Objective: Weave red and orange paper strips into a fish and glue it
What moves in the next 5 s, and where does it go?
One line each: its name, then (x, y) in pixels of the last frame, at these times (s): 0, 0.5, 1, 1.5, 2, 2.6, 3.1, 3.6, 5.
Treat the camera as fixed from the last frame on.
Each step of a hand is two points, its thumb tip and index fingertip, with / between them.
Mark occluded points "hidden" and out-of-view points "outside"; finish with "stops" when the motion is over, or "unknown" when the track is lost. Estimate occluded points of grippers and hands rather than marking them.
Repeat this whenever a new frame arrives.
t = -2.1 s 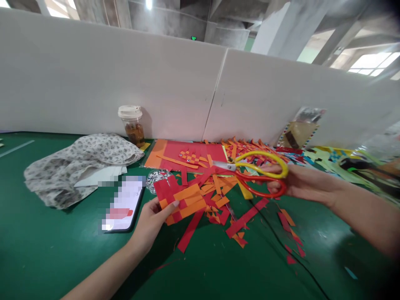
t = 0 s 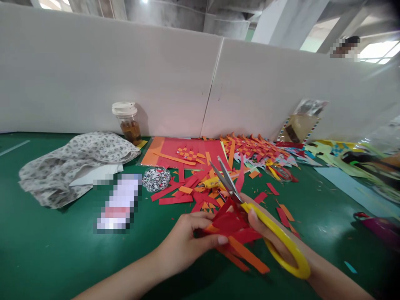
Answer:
red and orange woven paper piece: (230, 230) (176, 186) (189, 192) (191, 193) (189, 195) (189, 197) (190, 199) stops
scissors with yellow and red handles: (249, 212) (282, 204) (258, 233) (234, 239) (232, 242) (223, 237) stops
left hand: (226, 236)/(233, 236) (173, 190)/(168, 196) (190, 193)/(187, 191) (196, 197)/(193, 191) (198, 202)/(191, 188) (200, 211)/(194, 196) stops
right hand: (247, 208)/(229, 204) (288, 195)/(256, 197) (251, 250)/(241, 212) (226, 248)/(232, 220) (225, 250)/(232, 223) (211, 244)/(225, 214) (209, 244)/(223, 213) (208, 245)/(222, 216) (211, 243)/(223, 218)

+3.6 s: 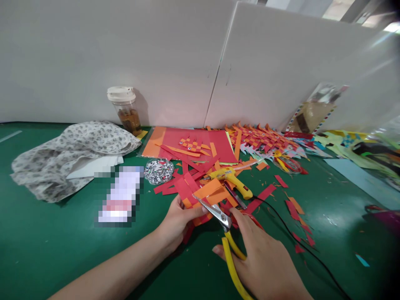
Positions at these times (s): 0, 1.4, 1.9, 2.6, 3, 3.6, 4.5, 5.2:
red and orange woven paper piece: (196, 193) (195, 195) (195, 195) (197, 198) (198, 199) (198, 200) (197, 202) (195, 180)
scissors with yellow and red handles: (230, 231) (232, 230) (231, 229) (234, 231) (231, 228) (231, 228) (239, 217) (238, 205)
left hand: (209, 208)/(202, 191) (208, 207)/(203, 192) (209, 207)/(203, 192) (205, 200)/(203, 195) (206, 201)/(207, 195) (205, 199)/(206, 195) (199, 208)/(200, 190) (201, 191)/(197, 184)
right hand: (217, 241)/(231, 210) (221, 240)/(232, 212) (221, 239)/(233, 211) (222, 241)/(236, 210) (219, 238)/(234, 209) (218, 238)/(233, 209) (213, 222)/(225, 205) (216, 206)/(219, 194)

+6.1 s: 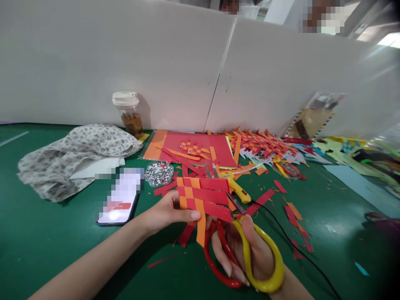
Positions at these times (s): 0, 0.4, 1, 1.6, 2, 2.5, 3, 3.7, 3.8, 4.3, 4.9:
red and orange woven paper piece: (198, 197) (185, 175) (184, 179) (194, 193) (201, 202) (212, 204) (197, 192) (187, 183) (186, 183) (189, 189) (196, 199)
scissors with yellow and red handles: (234, 227) (272, 208) (239, 248) (260, 247) (243, 208) (337, 205) (349, 200) (281, 220) (256, 238) (253, 244) (240, 219)
left hand: (200, 216)/(204, 210) (191, 187)/(191, 182) (192, 189)/(189, 187) (208, 217)/(199, 200) (214, 230)/(204, 211) (212, 228)/(204, 212) (198, 214)/(190, 202) (193, 206)/(186, 197) (192, 204)/(185, 195) (199, 213)/(188, 201) (206, 213)/(204, 211)
right hand: (244, 213)/(223, 261) (287, 199)/(250, 191) (231, 257)/(235, 230) (241, 251)/(249, 232) (223, 212)/(241, 195) (297, 196)/(326, 192) (306, 193)/(346, 195) (262, 216)/(273, 204) (243, 242)/(249, 218) (234, 233)/(240, 223) (213, 220)/(229, 204)

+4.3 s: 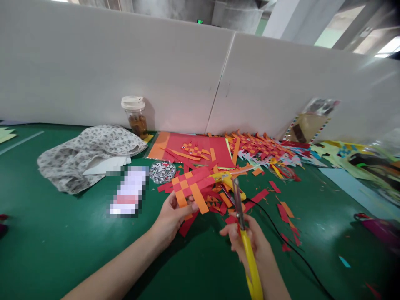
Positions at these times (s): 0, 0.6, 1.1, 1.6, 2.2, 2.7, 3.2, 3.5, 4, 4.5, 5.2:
red and orange woven paper piece: (189, 185) (196, 195) (191, 180) stops
scissors with yellow and red handles: (244, 233) (234, 212) (246, 224) (238, 231) (233, 227) stops
left hand: (198, 206)/(189, 196) (204, 206)/(202, 205) (199, 190)/(197, 186) (199, 192)/(195, 179) (200, 195)/(198, 184) stops
right hand: (228, 223)/(234, 216) (210, 213)/(225, 200) (231, 225)/(235, 205) (229, 232)/(236, 215) (222, 229)/(230, 210) (221, 227)/(229, 209) stops

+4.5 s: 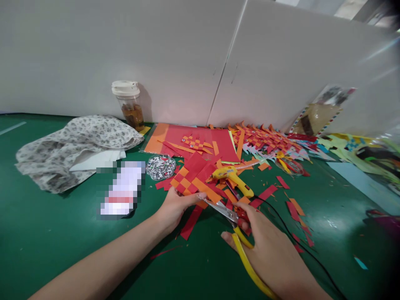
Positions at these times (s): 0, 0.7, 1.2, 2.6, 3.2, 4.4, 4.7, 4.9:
scissors with yellow and red handles: (239, 227) (239, 226) (242, 226) (243, 228) (244, 228) (249, 231) stops
left hand: (206, 194)/(201, 180) (205, 193)/(203, 183) (199, 186)/(199, 184) (200, 187)/(200, 182) (200, 188)/(201, 182) (205, 187)/(200, 187) stops
right hand: (227, 228)/(235, 207) (227, 226)/(236, 206) (229, 227)/(238, 207) (231, 231)/(239, 216) (229, 231)/(239, 219) (238, 235)/(232, 229) stops

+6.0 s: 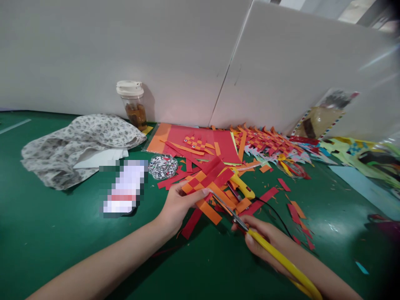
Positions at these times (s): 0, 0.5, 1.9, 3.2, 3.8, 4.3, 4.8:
red and orange woven paper piece: (203, 181) (203, 181) (204, 184) (191, 170) (208, 197) (202, 193) (197, 183)
scissors with yellow and red handles: (251, 232) (250, 231) (250, 232) (266, 222) (260, 201) stops
left hand: (210, 190)/(206, 186) (210, 191)/(207, 185) (209, 192)/(206, 193) (193, 174)/(189, 170) (219, 205)/(212, 191) (212, 196)/(206, 186) (202, 188)/(198, 179)
right hand: (238, 235)/(233, 233) (237, 236)/(235, 235) (238, 238)/(236, 236) (255, 218)/(244, 214) (232, 197)/(244, 186) (230, 200)/(244, 189) (241, 203)/(254, 190)

